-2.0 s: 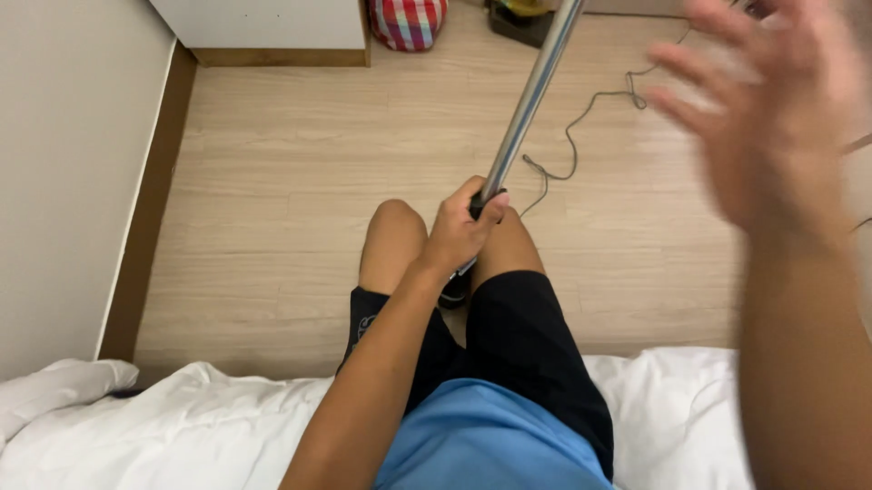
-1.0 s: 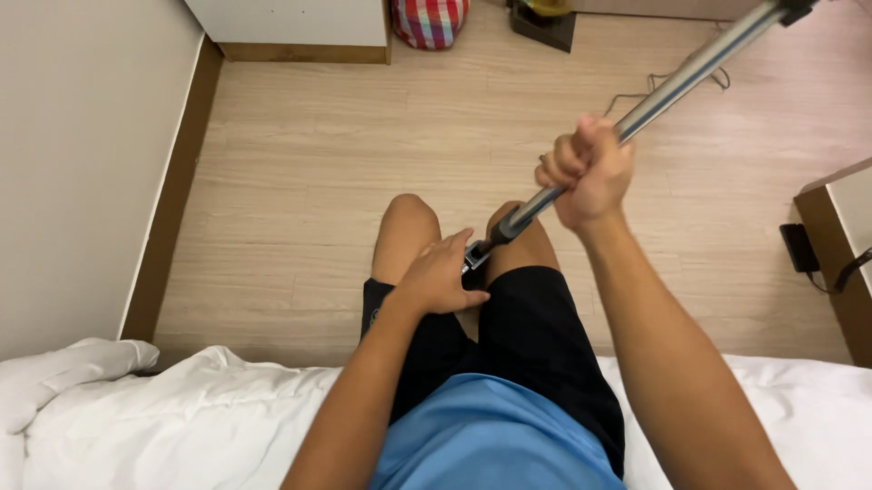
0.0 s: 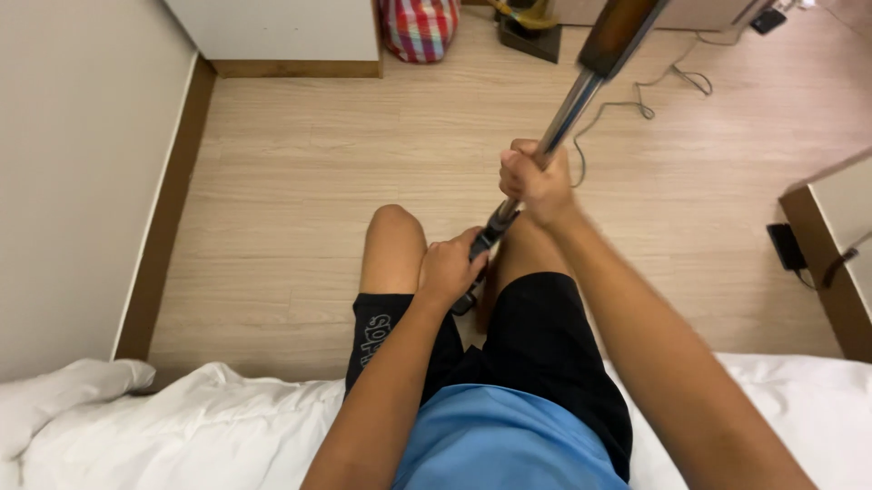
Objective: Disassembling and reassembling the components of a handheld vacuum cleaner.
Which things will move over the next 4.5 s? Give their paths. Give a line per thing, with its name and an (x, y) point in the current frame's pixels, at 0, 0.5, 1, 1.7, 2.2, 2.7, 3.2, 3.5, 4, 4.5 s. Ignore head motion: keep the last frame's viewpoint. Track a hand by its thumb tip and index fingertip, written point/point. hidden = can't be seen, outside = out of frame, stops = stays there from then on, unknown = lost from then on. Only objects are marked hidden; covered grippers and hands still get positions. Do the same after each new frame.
black stick vacuum cleaner with metal tube: (512, 201) (515, 202) (510, 195) (507, 189) (507, 188) (506, 183) (507, 179) (504, 173) (500, 181) (509, 171)
left hand: (486, 253)/(480, 228) (489, 240)/(478, 220) (486, 239)/(472, 214) (481, 230)/(473, 219) (485, 231)/(474, 226) (467, 225)/(464, 222) (473, 227)/(465, 208) (472, 222)/(470, 219) (472, 217)/(469, 225) (456, 210)/(463, 214)
right hand: (502, 161)/(531, 184) (520, 155)/(526, 183) (504, 184)/(522, 170) (494, 181)/(517, 169) (503, 169)/(520, 164) (506, 161)/(518, 159) (497, 164)/(511, 161) (492, 171)/(506, 162) (491, 169)/(505, 163) (499, 167)/(509, 160)

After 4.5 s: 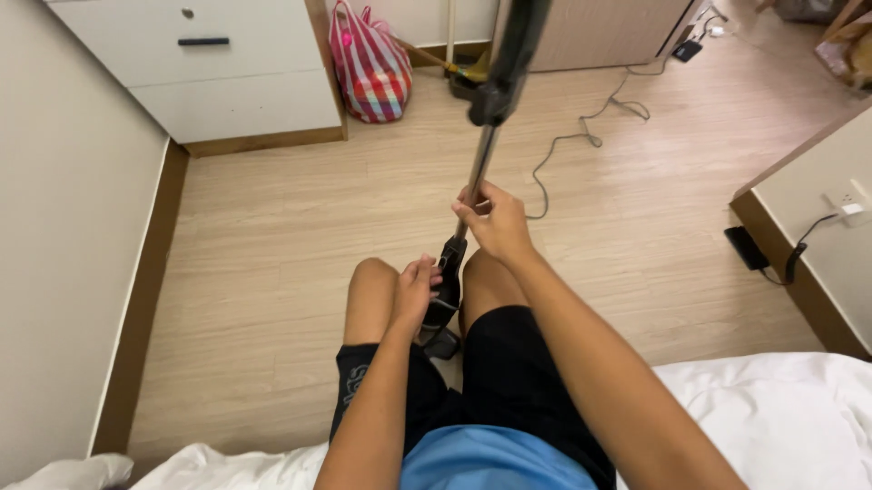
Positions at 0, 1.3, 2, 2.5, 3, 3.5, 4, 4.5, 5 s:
black stick vacuum cleaner with metal tube: (465, 218) (457, 214) (462, 228) (466, 234) (415, 239) (319, 223) (323, 230) (385, 208) (389, 198)
left hand: (426, 260)/(434, 264) (438, 264)/(439, 272) (443, 270)/(444, 273) (450, 270)/(445, 268) (423, 259)/(419, 257) (358, 243)/(355, 249) (358, 235)/(364, 252) (401, 218)/(385, 234) (398, 211)/(383, 225)
right hand: (451, 214)/(458, 207) (446, 218)/(454, 212) (454, 174)/(456, 176) (463, 168)/(463, 186) (376, 181)/(383, 174) (415, 288)/(398, 250) (375, 287)/(379, 244) (422, 141)/(411, 138) outside

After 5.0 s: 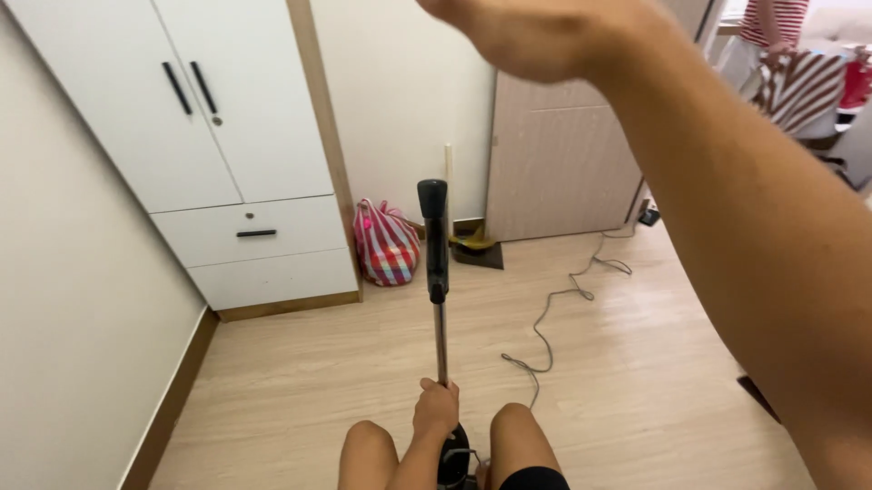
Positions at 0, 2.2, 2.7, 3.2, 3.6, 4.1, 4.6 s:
black stick vacuum cleaner with metal tube: (441, 363) (447, 353) (441, 368) (446, 368) (447, 374) (456, 377) (462, 382)
left hand: (450, 378)/(434, 392) (442, 397)/(435, 391) (459, 406)/(433, 398) (442, 400)/(441, 401) (447, 404)/(457, 404) (466, 416)/(465, 398) (467, 416)/(466, 398)

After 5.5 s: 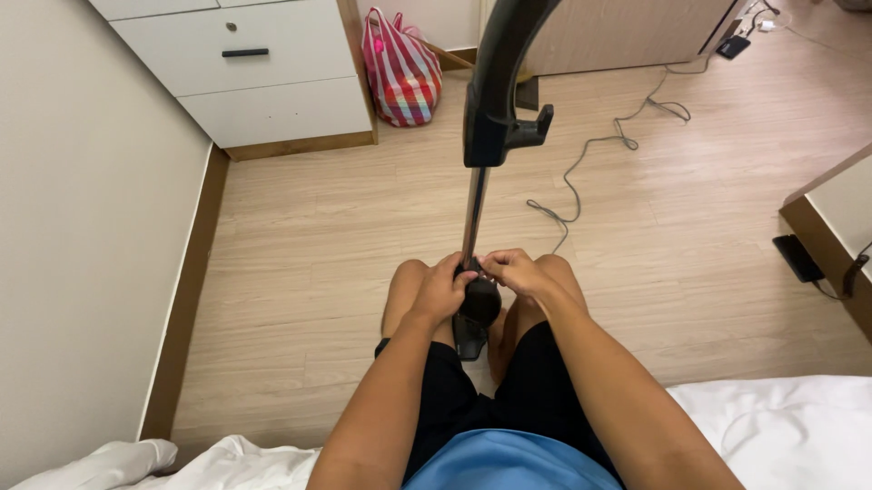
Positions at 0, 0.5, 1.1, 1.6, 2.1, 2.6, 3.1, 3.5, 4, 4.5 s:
right hand: (481, 258)/(479, 269) (486, 258)/(478, 272) (482, 255)/(492, 250) (506, 158)/(502, 116) (518, 162)/(511, 144) (494, 240)/(496, 212) (493, 271)/(477, 274) (493, 264)/(484, 273) stops

